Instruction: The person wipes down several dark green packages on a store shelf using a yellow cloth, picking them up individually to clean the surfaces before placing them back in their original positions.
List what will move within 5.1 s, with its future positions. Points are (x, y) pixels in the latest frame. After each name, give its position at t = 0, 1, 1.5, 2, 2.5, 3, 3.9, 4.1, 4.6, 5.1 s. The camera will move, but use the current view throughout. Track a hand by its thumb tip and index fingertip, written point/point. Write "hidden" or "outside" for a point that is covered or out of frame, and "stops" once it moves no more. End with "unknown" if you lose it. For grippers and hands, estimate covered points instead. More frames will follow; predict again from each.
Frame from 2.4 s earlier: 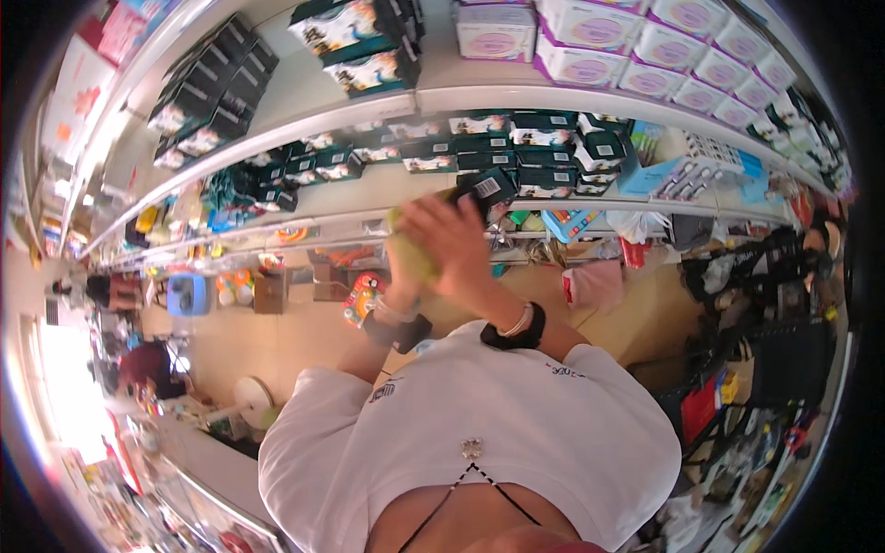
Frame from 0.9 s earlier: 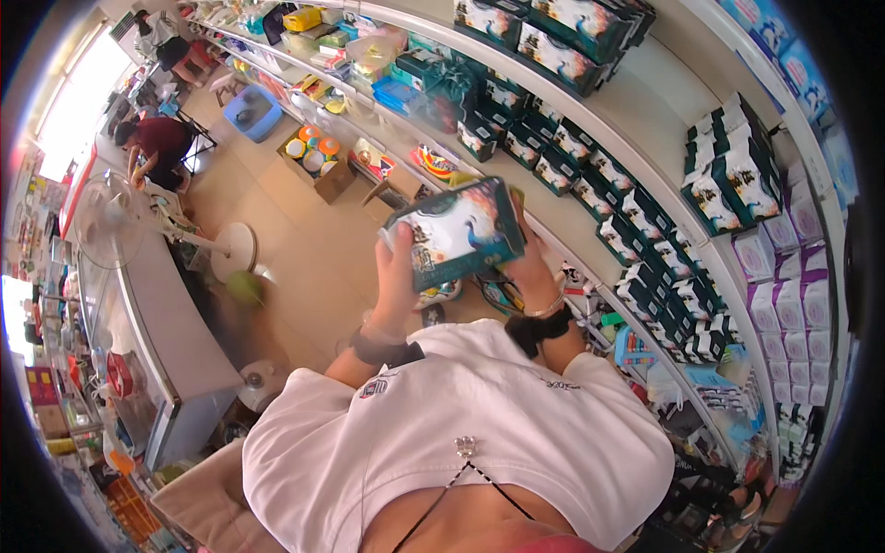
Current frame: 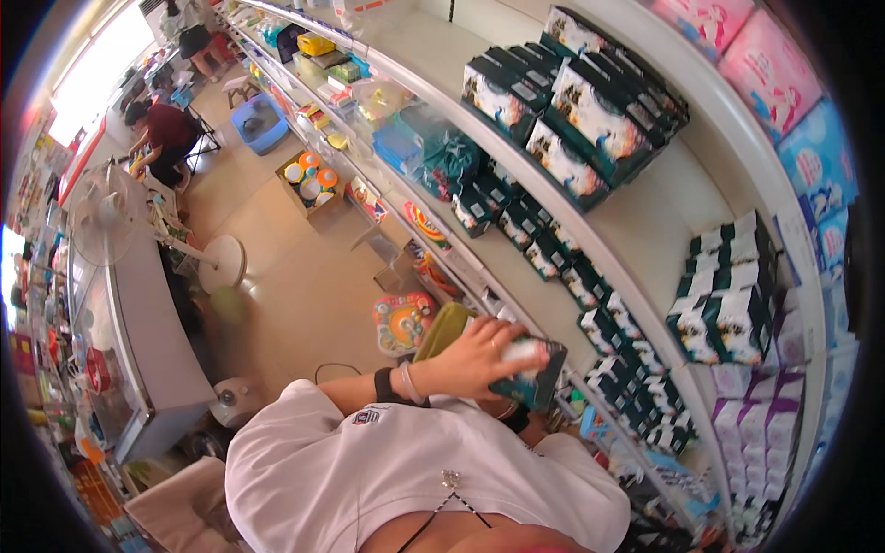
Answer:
yellow-green cloth: (442, 332) (479, 367) (414, 403) (463, 400) (427, 360) (444, 297) (337, 215) (352, 205) (408, 209) (338, 215)
dark green peacock package: (526, 371) (567, 36) (589, 59) hidden hidden hidden hidden hidden hidden hidden
dark green peacock package: (419, 122) (419, 122) (419, 122) (419, 122) (435, 129) (386, 175) (375, 203) (368, 239) (367, 240) (376, 212)
left hand: (502, 388)/(541, 352) (541, 44)/(582, 30) (590, 68)/(621, 68) (466, 55)/(475, 39) (439, 124)/(441, 141) (371, 164)/(386, 173) (366, 185)/(395, 208) (373, 204)/(396, 222) (373, 217)/(394, 220) (358, 202)/(384, 211)
right hand: (502, 320)/(480, 305) (494, 385)/(494, 362) (422, 425)/(427, 400) (478, 418)/(479, 396) (444, 378)/(444, 357) (459, 305)/(460, 291) (326, 229)/(336, 209) (344, 219)/(357, 194) (404, 210)/(435, 196) (323, 233)/(347, 196)

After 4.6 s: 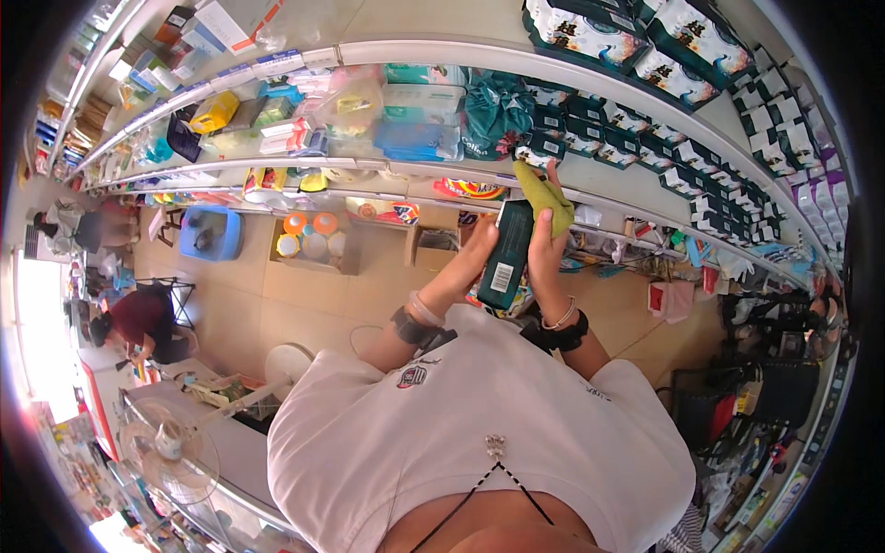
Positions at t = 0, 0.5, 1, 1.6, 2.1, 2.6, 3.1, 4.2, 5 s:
yellow-green cloth: (545, 198) (483, 259) (496, 266) (582, 219) (521, 256) (528, 229) (574, 186) (572, 267) (571, 299)
dark green peacock package: (506, 254) (479, 220) (481, 213) (532, 238) (512, 210) (504, 240) (532, 244) (471, 80) outside
left hand: (499, 230)/(505, 214) (456, 225)/(478, 213) (473, 217)/(492, 203) (527, 250)/(512, 184) (483, 189)/(489, 181) (490, 197)/(497, 186) (519, 226)/(509, 186) (438, 92)/(419, 67) outside
right hand: (547, 202)/(556, 166) (479, 288)/(478, 231) (489, 300)/(507, 229) (569, 235)/(570, 210) (510, 279)/(516, 239) (522, 264)/(522, 214) (597, 202)/(562, 176) (588, 262)/(568, 253) (581, 294)/(569, 283)

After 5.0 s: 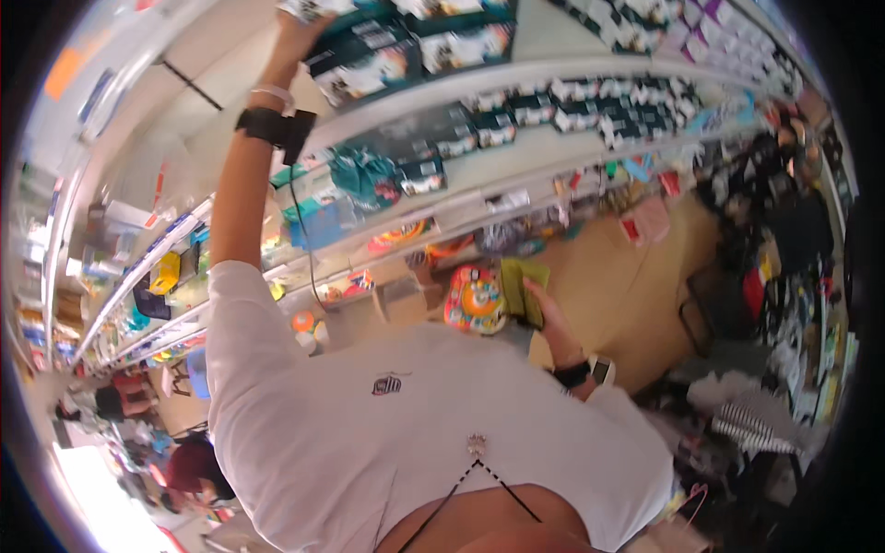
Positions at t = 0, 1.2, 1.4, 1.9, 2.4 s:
yellow-green cloth: (521, 289) (651, 307) (651, 320) (644, 250) (501, 164)
dark green peacock package: hidden (617, 138) (620, 135) (605, 147) (492, 222)
left hand: (334, 12)/outside (607, 155)/(601, 130) (610, 152)/(601, 129) (595, 165)/(580, 141) (507, 257)/(453, 215)
right hand: (527, 281)/(513, 276) (658, 302)/(649, 295) (661, 314)/(651, 307) (660, 247)/(648, 241) (540, 171)/(492, 163)

